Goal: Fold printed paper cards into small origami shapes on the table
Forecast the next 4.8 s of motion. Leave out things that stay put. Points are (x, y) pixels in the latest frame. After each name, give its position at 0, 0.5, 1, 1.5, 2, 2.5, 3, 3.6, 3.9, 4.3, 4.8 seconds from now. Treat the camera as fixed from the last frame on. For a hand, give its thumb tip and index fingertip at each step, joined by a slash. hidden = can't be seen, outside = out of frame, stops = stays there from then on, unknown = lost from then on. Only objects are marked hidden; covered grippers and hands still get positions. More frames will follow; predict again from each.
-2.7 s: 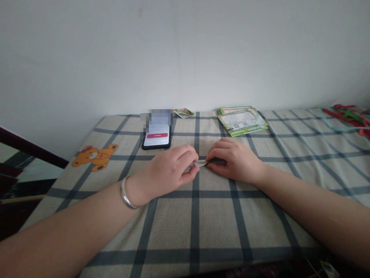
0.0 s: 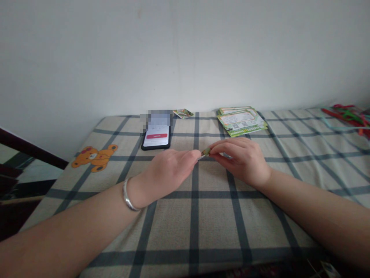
left hand: (195, 162)/(198, 159) (195, 164)/(199, 161) (199, 164)/(199, 164) (200, 166)/(200, 167) (200, 163)/(201, 166) (200, 163)/(201, 164) (199, 162)/(199, 160) (190, 158)/(195, 145) (197, 161)/(197, 155) (197, 159)/(199, 157) (206, 149)/(207, 152)
right hand: (214, 155)/(212, 156) (213, 157)/(211, 157) (210, 161)/(210, 162) (208, 164)/(208, 164) (208, 162)/(210, 161) (207, 161)/(210, 157) (209, 162)/(210, 163) (214, 154)/(216, 157) (210, 160)/(212, 163) (209, 159)/(209, 160) (212, 149)/(212, 151)

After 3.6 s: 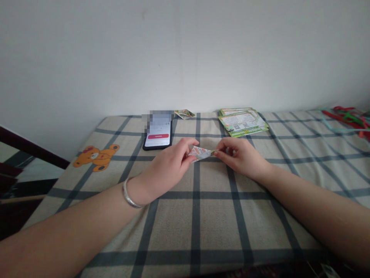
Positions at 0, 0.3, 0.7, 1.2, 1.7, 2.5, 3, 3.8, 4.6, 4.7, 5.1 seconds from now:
folded green and white printed paper: (201, 154) (200, 157) (205, 158) (207, 151) (214, 154) (209, 153) (211, 155) (210, 149) (212, 167) (213, 169) (217, 160)
left hand: (192, 158)/(198, 145) (200, 162)/(199, 155) (200, 159)/(202, 158) (208, 150)/(209, 153) (209, 155)/(209, 158) (209, 154)/(210, 158) (208, 155)/(210, 159) (208, 151)/(211, 151) (207, 162)/(218, 160) (209, 164)/(216, 163) (205, 159)/(209, 158)
right hand: (216, 154)/(219, 157) (212, 161)/(214, 164) (212, 159)/(212, 160) (215, 149)/(215, 152) (218, 150)/(219, 159) (216, 157)/(216, 158) (219, 160)/(218, 159) (221, 152)/(220, 153) (221, 148)/(218, 149) (220, 149)/(217, 150) (221, 146)/(216, 141)

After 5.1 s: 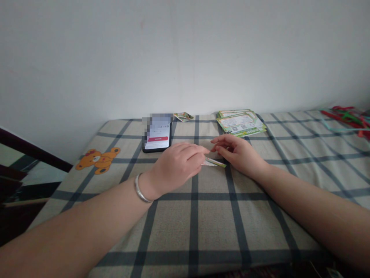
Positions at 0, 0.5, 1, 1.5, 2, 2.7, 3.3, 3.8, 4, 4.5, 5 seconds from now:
folded green and white printed paper: (212, 162) (205, 154) (205, 156) (206, 157) (206, 158) (206, 160) (205, 156) (201, 154) (200, 156) (203, 157) (204, 157)
left hand: (201, 161)/(204, 160) (193, 155)/(194, 156) (201, 159)/(200, 156) (200, 157)/(199, 159) (201, 157)/(202, 160) (203, 160)/(203, 164) (200, 156)/(202, 160) (200, 149)/(206, 147) (199, 149)/(204, 147) (201, 150)/(199, 146) (200, 152)/(201, 148)
right hand: (217, 148)/(211, 143) (222, 157)/(214, 151) (213, 157)/(213, 158) (211, 153)/(211, 160) (211, 159)/(210, 160) (212, 165)/(211, 164) (212, 159)/(211, 158) (214, 144)/(217, 146) (214, 144)/(217, 145) (208, 155)/(211, 155) (208, 154)/(211, 154)

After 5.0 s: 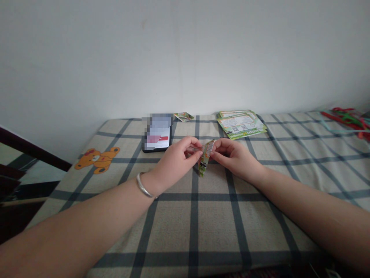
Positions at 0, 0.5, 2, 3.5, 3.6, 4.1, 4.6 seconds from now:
left hand: (201, 152)/(202, 148) (203, 155)/(206, 146) (206, 159)/(204, 145) (203, 165)/(209, 157) (203, 164)/(209, 157) (198, 158)/(199, 156) (195, 158)/(199, 159)
right hand: (209, 154)/(212, 155) (209, 158)/(210, 152) (213, 155)/(210, 150) (218, 161)/(214, 162) (218, 161)/(214, 162) (218, 159)/(214, 157) (216, 161)/(214, 162)

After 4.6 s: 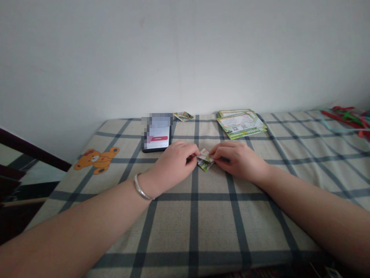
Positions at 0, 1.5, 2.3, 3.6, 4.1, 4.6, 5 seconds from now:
left hand: (195, 158)/(198, 159) (195, 162)/(196, 162) (199, 171)/(204, 161) (197, 182)/(203, 158) (196, 173)/(204, 164) (201, 169)/(200, 163) (200, 165)/(194, 165)
right hand: (215, 161)/(213, 162) (216, 171)/(204, 167) (219, 169)/(215, 171) (222, 162)/(215, 165) unknown

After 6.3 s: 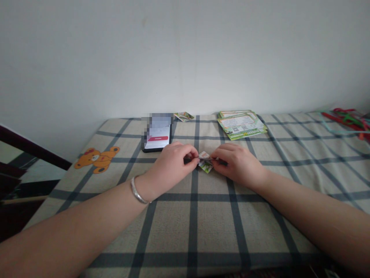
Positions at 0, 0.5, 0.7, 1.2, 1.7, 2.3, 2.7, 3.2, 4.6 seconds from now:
right hand: (212, 161)/(213, 164) (211, 161)/(210, 161) (212, 159)/(213, 159) (211, 163)/(206, 160) (212, 164)/(211, 165) (214, 157)/(219, 162) (214, 157)/(218, 161) (212, 156)/(220, 160) (217, 163)/(225, 166)

